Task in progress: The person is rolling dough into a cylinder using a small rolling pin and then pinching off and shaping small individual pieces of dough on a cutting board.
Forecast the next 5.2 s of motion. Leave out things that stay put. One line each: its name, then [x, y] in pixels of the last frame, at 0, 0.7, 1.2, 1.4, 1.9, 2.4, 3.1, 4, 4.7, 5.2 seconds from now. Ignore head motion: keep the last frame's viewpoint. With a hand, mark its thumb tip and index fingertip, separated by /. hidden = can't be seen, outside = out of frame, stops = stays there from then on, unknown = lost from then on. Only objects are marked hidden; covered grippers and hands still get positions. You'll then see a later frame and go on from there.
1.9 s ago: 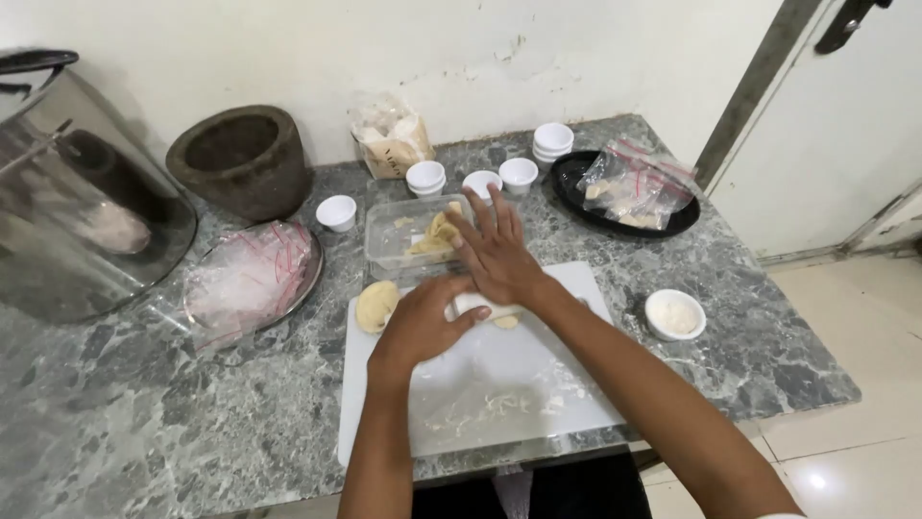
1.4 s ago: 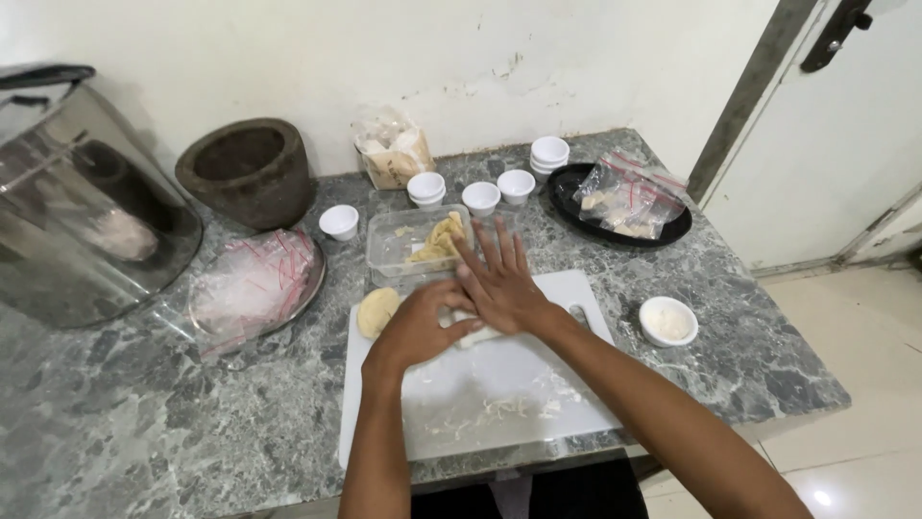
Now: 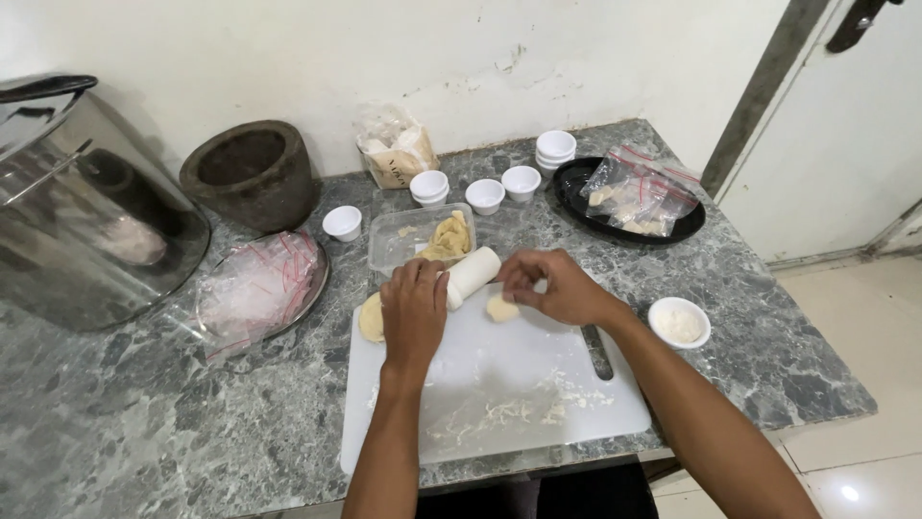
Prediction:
small flat piece of dough: [501, 307] [506, 331] [506, 331] [506, 329] [506, 329] [503, 331] [504, 338] stops
left hand: [444, 273]/[442, 266] [495, 328]/[495, 318] [495, 329]/[496, 330] [497, 333]/[494, 333] [496, 334]/[489, 345] [487, 310]/[487, 309] [493, 329]/[496, 324] [493, 336]/[494, 332] stops
right hand: [505, 297]/[498, 283] [511, 326]/[497, 312] [530, 319]/[505, 324] [526, 314]/[500, 320] [530, 317]/[504, 324] [505, 325]/[495, 323] [513, 330]/[513, 327] [522, 338]/[511, 341] [519, 335]/[516, 337] [517, 346]/[512, 346]

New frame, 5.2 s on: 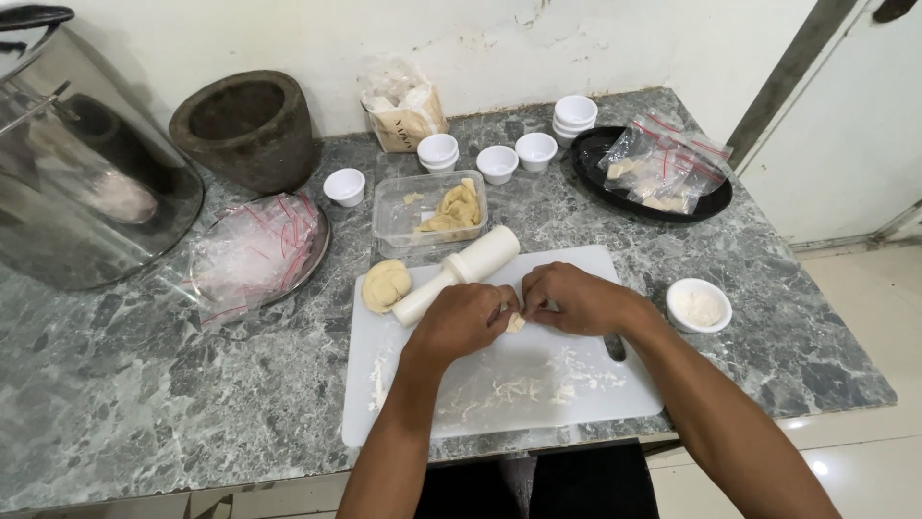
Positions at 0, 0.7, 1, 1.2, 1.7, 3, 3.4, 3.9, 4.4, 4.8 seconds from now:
left hand: [506, 312]/[506, 310] [505, 336]/[500, 340] [502, 325]/[511, 328] [501, 330]/[514, 335] [484, 300]/[492, 299] [496, 323]/[498, 331] [502, 320]/[489, 333] [480, 290]/[489, 291] [506, 318]/[510, 308] [507, 317]/[508, 312]
right hand: [529, 323]/[523, 324] [547, 327]/[529, 331] [545, 316]/[528, 321] [544, 296]/[526, 298] [522, 314]/[515, 309] [544, 294]/[524, 303] [522, 316]/[506, 320] [523, 319]/[520, 315] [525, 314]/[520, 312] [534, 314]/[522, 319]

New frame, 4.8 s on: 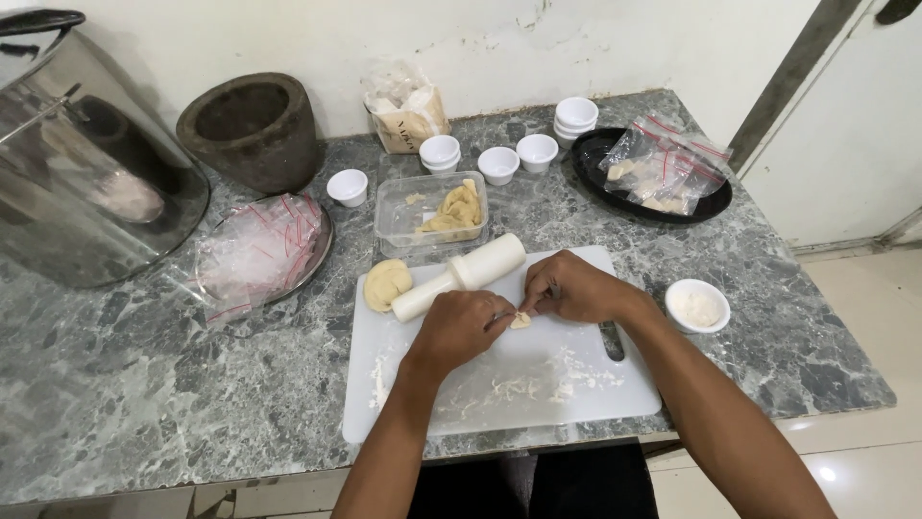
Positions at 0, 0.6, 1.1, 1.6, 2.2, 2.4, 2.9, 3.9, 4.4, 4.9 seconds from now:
left hand: [507, 316]/[508, 312] [498, 321]/[508, 322] [501, 322]/[513, 323] [508, 313]/[512, 309] [500, 320]/[500, 323] [500, 324]/[497, 327] [501, 315]/[497, 319] [520, 335]/[527, 330] [516, 329]/[518, 330] [517, 319]/[516, 318]
right hand: [533, 313]/[521, 318] [545, 319]/[524, 328] [549, 301]/[525, 308] [537, 328]/[523, 328] [521, 324]/[515, 329] [525, 313]/[514, 323] [529, 333]/[513, 339] [534, 332]/[525, 326] stops

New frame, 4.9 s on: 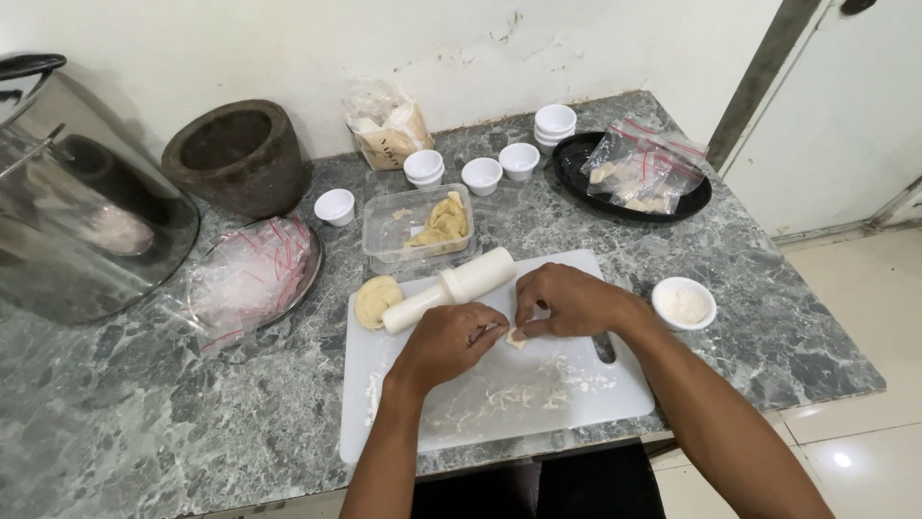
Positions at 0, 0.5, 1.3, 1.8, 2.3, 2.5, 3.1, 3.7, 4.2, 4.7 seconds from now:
left hand: [505, 328]/[505, 327] [500, 343]/[509, 346] [490, 328]/[509, 328] [498, 339]/[506, 344] [489, 330]/[494, 331] [488, 331]/[492, 330] [482, 324]/[488, 326] [486, 327]/[485, 335] [486, 325]/[480, 337] [476, 311]/[482, 315]
right hand: [523, 336]/[516, 334] [532, 315]/[524, 317] [526, 333]/[524, 330] [527, 309]/[522, 308] [526, 345]/[510, 336] [527, 347]/[508, 337] [522, 328]/[517, 320] [517, 340]/[517, 327] [516, 344]/[513, 334] [518, 312]/[516, 313]

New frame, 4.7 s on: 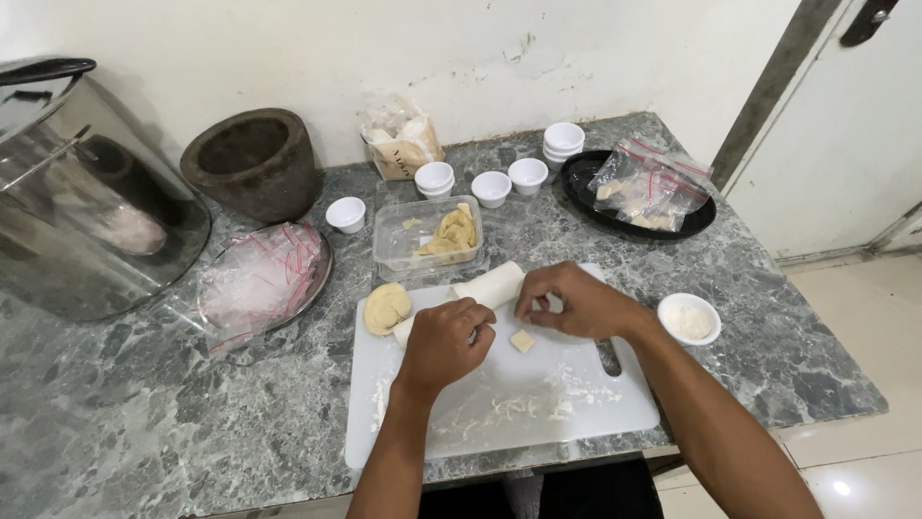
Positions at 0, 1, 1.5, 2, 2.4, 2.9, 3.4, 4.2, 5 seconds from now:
small flat piece of dough: [521, 340] [518, 343] [517, 342] [517, 341] [515, 346] [519, 349] [515, 348] [515, 344] [554, 374]
left hand: [484, 320]/[489, 324] [498, 346]/[507, 345] [499, 336]/[504, 338] [507, 350]/[517, 355] [490, 333]/[503, 339] [503, 349]/[498, 363] [485, 326]/[493, 331] [480, 317]/[483, 322] [482, 321]/[486, 324]
right hand: [526, 322]/[524, 323] [525, 351]/[518, 349] [525, 352]/[517, 350] [537, 334]/[526, 336] [527, 357]/[515, 343] [517, 342]/[517, 342] [512, 344]/[514, 343] [537, 350]/[519, 322] [575, 377]/[557, 367]

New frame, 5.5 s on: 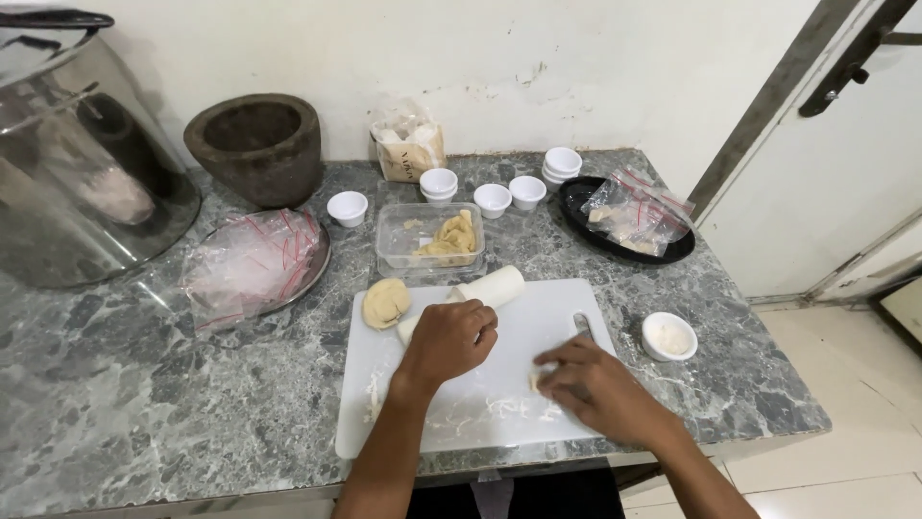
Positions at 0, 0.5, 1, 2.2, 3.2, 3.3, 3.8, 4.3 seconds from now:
small flat piece of dough: [539, 379] [559, 382] [559, 388] [562, 398] [555, 402] [558, 402] [558, 406] [555, 398]
right hand: [545, 395]/[537, 394] [579, 382]/[565, 371] [566, 394]/[557, 396] [561, 407]/[548, 402] [550, 411]/[542, 410] stops

